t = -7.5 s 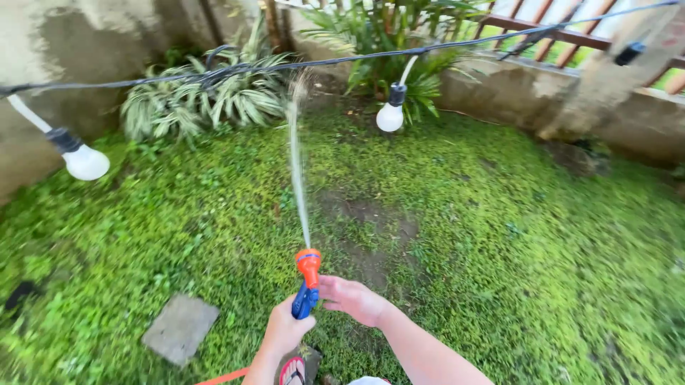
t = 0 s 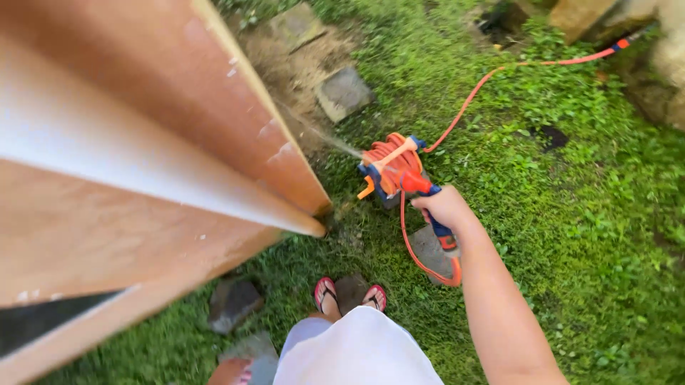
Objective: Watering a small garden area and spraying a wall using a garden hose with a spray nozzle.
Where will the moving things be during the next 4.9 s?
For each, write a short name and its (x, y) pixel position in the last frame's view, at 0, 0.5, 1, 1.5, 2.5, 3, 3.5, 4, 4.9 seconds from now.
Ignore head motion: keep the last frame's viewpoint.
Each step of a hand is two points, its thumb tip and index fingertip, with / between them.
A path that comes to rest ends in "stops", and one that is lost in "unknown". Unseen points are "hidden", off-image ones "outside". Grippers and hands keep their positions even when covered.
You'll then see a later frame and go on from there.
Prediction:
orange and blue hose spray nozzle: (428, 203) (376, 250) (274, 277) (287, 270) (232, 291) (189, 331) (162, 358) (145, 373) (226, 325)
left hand: (252, 358)/(252, 368) outside outside outside (220, 351)/(230, 345) outside outside outside outside
right hand: (413, 207)/(423, 214) (366, 260)/(375, 260) (271, 291)/(282, 291) (285, 283)/(294, 284) (235, 305)/(244, 298) (193, 344)/(204, 335) (167, 369)/(179, 361) outside/(162, 378) (232, 333)/(237, 328)

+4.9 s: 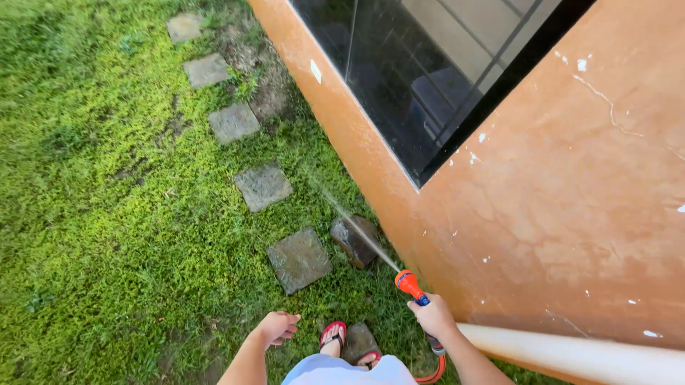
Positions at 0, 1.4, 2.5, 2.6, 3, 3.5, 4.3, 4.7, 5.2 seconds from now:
orange and blue hose spray nozzle: (418, 297) (392, 277) (381, 257) (380, 258) (399, 241) (406, 235) (406, 231) (403, 230) (390, 235)
left hand: (299, 315)/(294, 320) (289, 337)/(285, 344) (312, 286)/(310, 289) (311, 286)/(309, 289) (311, 276)/(310, 280) (308, 278)/(306, 281) (303, 280)/(302, 283) stops
right hand: (410, 302)/(418, 309) (382, 284)/(388, 292) (371, 265)/(375, 272) (372, 265)/(376, 271) (388, 246)/(391, 255) (394, 239)/(396, 246) (394, 234)/(395, 241) (392, 234)/(394, 243) (379, 241)/(384, 250)

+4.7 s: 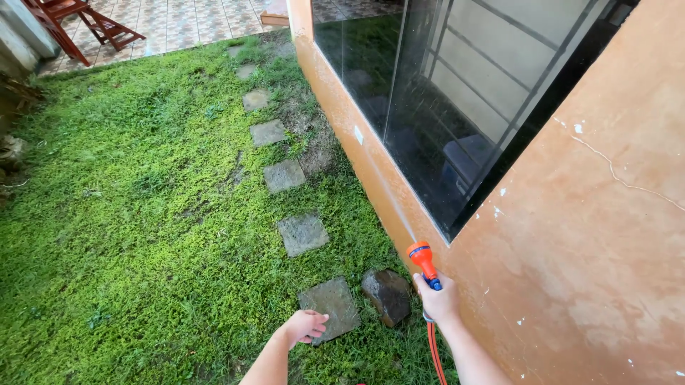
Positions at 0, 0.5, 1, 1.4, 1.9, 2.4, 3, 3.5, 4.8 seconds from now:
orange and blue hose spray nozzle: (428, 273) (415, 276) outside outside outside outside outside outside outside
left hand: (327, 317)/(326, 322) (328, 315)/(327, 320) (325, 354)/(319, 361) (349, 372)/(338, 377) outside outside outside outside outside
right hand: (416, 275)/(419, 284) (405, 282)/(409, 291) outside outside outside outside outside outside outside

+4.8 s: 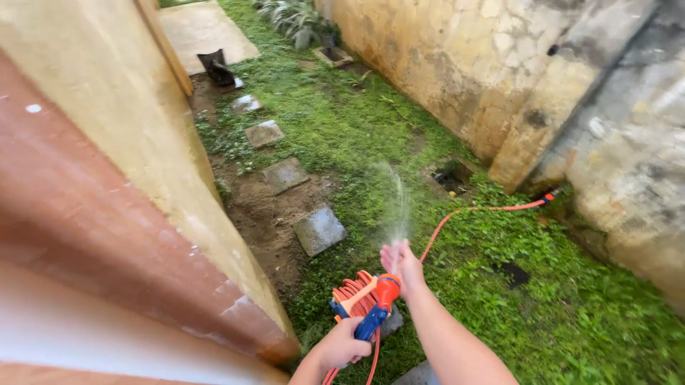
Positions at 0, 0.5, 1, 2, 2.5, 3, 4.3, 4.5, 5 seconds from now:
orange and blue hose spray nozzle: (375, 313) (350, 331) (321, 352) (316, 362) (314, 367) (332, 354) (367, 311) (358, 296) (339, 278)
left hand: (366, 351)/(369, 341) (339, 366)/(341, 357) outside/(310, 383) unknown
right hand: (404, 242)/(392, 244) (393, 238)/(388, 238) (386, 299)/(389, 303) (416, 377)/outside (395, 337)/(391, 343) (390, 250)/(383, 249) (433, 227)/(422, 227) (425, 226)/(411, 225) (394, 221)/(383, 220)

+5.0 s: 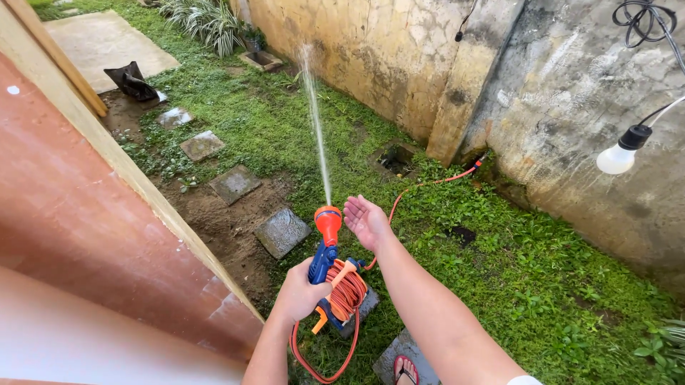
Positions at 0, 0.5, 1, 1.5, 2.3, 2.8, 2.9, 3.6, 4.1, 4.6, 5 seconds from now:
orange and blue hose spray nozzle: (324, 252) (317, 260) (316, 264) (327, 271) (319, 266) (313, 262) (320, 267) (320, 274) (295, 261) (304, 276) (306, 268)
left hand: (328, 288)/(317, 281) (324, 296)/(312, 289) (321, 299)/(309, 292) (328, 305)/(321, 297) (324, 301)/(313, 295) (318, 298)/(308, 290) (320, 303)/(312, 295) (317, 312)/(313, 304) (303, 301)/(300, 295) (310, 316)/(305, 309) (321, 302)/(314, 297)
right hand: (360, 196)/(350, 197) (357, 201)/(347, 202) (356, 205)/(345, 205) (364, 204)/(356, 205) (366, 207)/(360, 208) (358, 207)/(352, 208) (360, 208)/(353, 208) (367, 211)/(362, 210) (350, 205)/(343, 205) (338, 198)/(328, 197) (324, 182)/(316, 183)

